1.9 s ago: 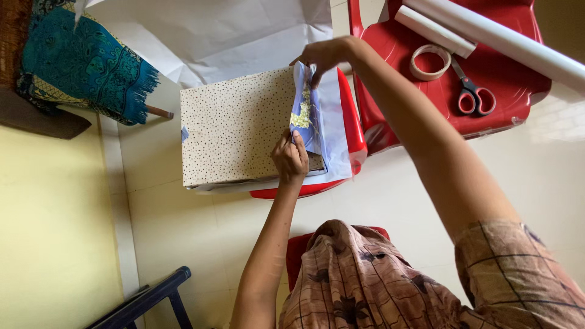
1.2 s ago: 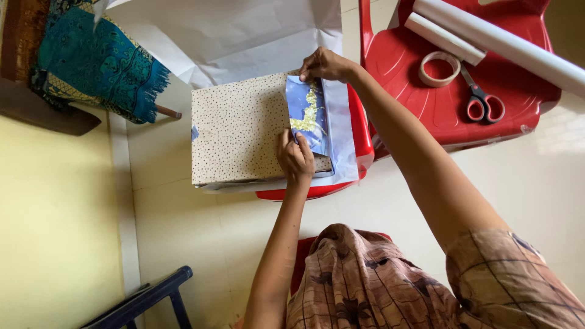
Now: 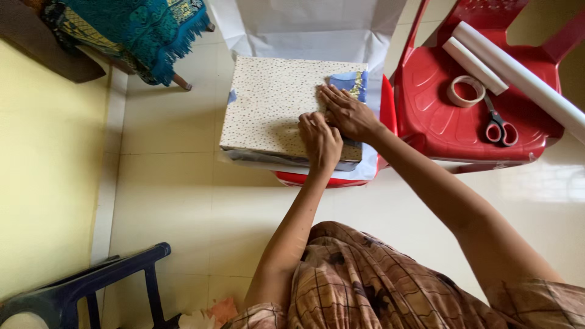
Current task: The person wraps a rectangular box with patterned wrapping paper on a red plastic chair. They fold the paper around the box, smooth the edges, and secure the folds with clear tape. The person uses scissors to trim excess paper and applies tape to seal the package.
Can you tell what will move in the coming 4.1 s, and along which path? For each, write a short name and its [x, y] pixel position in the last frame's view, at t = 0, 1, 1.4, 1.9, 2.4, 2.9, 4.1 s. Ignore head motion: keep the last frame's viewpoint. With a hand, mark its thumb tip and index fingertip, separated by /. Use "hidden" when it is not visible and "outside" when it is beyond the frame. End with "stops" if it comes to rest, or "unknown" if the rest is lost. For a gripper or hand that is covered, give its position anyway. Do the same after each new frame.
cream dotted box: [292, 110] [301, 98] [323, 97] [322, 94] [331, 97] [330, 97] [328, 106]
large blue and gold wrapping paper sheet: [306, 35] [306, 35] [306, 35] [307, 158] [314, 159] [323, 159] [327, 158]
small blue and gold paper piece: [348, 89] [390, 93] stops
left hand: [330, 126]/[322, 119] [233, 116]/[231, 111] [248, 118]/[252, 113] [241, 124]/[229, 117] [236, 134]/[230, 134] [258, 123]/[265, 118] [257, 114]/[255, 111]
right hand: [326, 115]/[321, 91] [378, 136]/[368, 126] [390, 123]/[399, 101] [378, 148]/[388, 132] [405, 129]/[404, 121] [394, 135]/[399, 127] [409, 133]/[410, 137]

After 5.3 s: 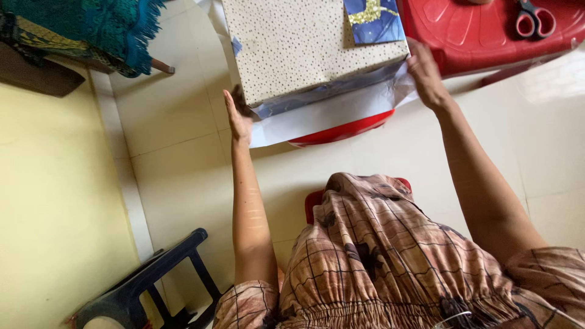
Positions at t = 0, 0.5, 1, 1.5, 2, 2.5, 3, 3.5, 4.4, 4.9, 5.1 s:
cream dotted box: [315, 51] [316, 52] [307, 34] [295, 47] [315, 52] [321, 44] [317, 43] [321, 43] [317, 36] [328, 38] [324, 25]
large blue and gold wrapping paper sheet: [320, 114] [320, 114] [320, 114] [320, 114] [320, 114] [320, 114] [320, 114] [320, 114] [320, 114] [314, 75] [311, 58]
left hand: [228, 101]/[226, 91] [252, 101]/[256, 89] [308, 78]/[279, 54] [247, 91]/[222, 94] [234, 92]/[240, 85] [249, 85]/[250, 81] [246, 94]/[253, 91] [247, 99]/[250, 96] [250, 88]/[250, 88] [334, 99]/[308, 44] [330, 87]/[302, 35]
right hand: [406, 59]/[407, 43] [386, 90]/[407, 53] [447, 98]/[437, 77] [423, 75]/[421, 62] [388, 50]/[406, 41] [399, 44]/[402, 39] [412, 45]/[402, 52] [411, 48]/[402, 47] [413, 40]/[404, 40] unknown

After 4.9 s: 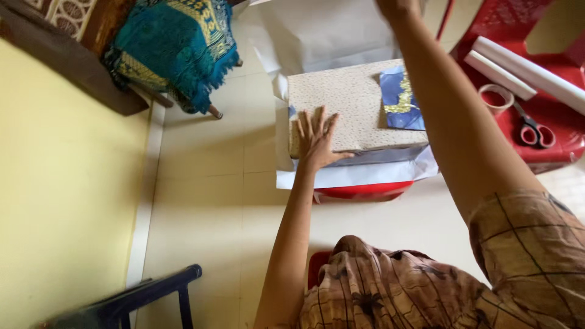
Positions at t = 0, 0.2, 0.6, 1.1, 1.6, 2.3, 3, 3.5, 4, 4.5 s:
large blue and gold wrapping paper sheet: [343, 134] [342, 121] [338, 80] [348, 105] [351, 109] [351, 106] [352, 108] [351, 106] [349, 105] [345, 99]
left hand: [353, 160]/[337, 112] [351, 149]/[333, 104] [346, 147]/[325, 117] [268, 150]/[272, 155] [320, 144]/[300, 136] [341, 139]/[348, 123] [330, 148]/[330, 151] [330, 149]/[330, 156] [353, 123]/[335, 97] [340, 142]/[346, 100]

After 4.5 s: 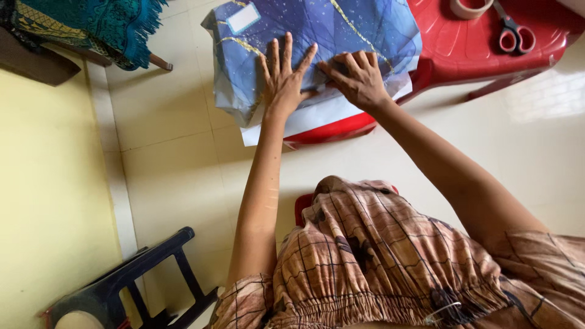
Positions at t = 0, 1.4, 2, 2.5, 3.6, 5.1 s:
large blue and gold wrapping paper sheet: [313, 48] [322, 47] [329, 44] [315, 48] [322, 51] [323, 52]
left hand: [310, 97]/[312, 47] [330, 58]/[310, 28] [349, 83]/[322, 36] [320, 110]/[315, 47] [295, 78]/[245, 30] [273, 47]/[236, 40]
right hand: [328, 85]/[320, 64] [324, 95]/[320, 63] [329, 90]/[324, 59] [387, 69]/[405, 42] [403, 45]/[402, 50] [400, 49]/[403, 56]

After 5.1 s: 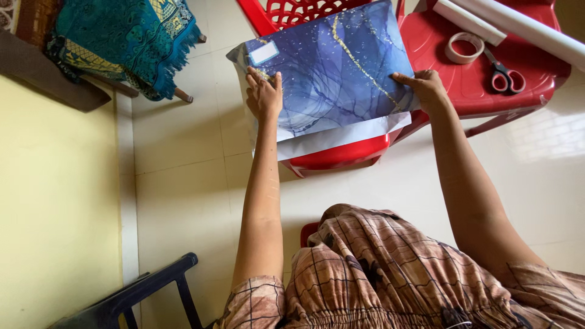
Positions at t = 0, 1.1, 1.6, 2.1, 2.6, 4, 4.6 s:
large blue and gold wrapping paper sheet: [324, 78] [325, 78] [324, 79] [325, 80] [326, 81] [337, 83] [329, 76]
left hand: [279, 72]/[246, 66] [264, 91]/[232, 85] [252, 92]/[254, 98] [258, 97]/[255, 98] [255, 99]/[248, 96] [256, 97]/[257, 95] [253, 90]/[253, 87]
right hand: [395, 76]/[399, 83] [389, 68]/[392, 69] [387, 70]/[389, 74] [395, 71]/[392, 72] [385, 23]/[388, 34] [399, 57]/[400, 62] [410, 82]/[421, 55]

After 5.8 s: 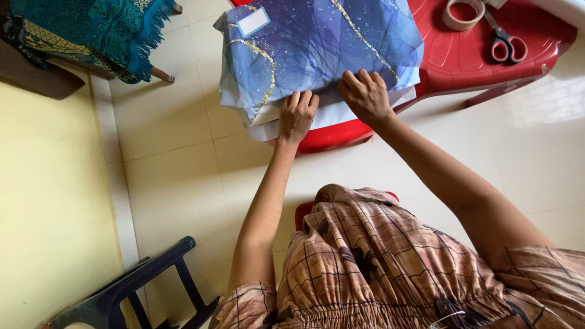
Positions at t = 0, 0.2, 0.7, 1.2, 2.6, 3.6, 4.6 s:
large blue and gold wrapping paper sheet: [320, 53] [319, 54] [318, 58] [316, 57] [312, 62] [313, 57] [310, 47]
left hand: [310, 101]/[310, 104] [310, 99]/[311, 102] [332, 92]/[333, 62] [306, 75]/[327, 60] [315, 92]/[323, 61] [315, 91]/[311, 90] [311, 92]/[310, 88]
right hand: [346, 88]/[348, 87] [342, 90]/[344, 93] [337, 95]/[341, 95] [345, 76]/[339, 52] [381, 111]/[371, 99] [374, 83]/[372, 84] [324, 83]/[318, 63]

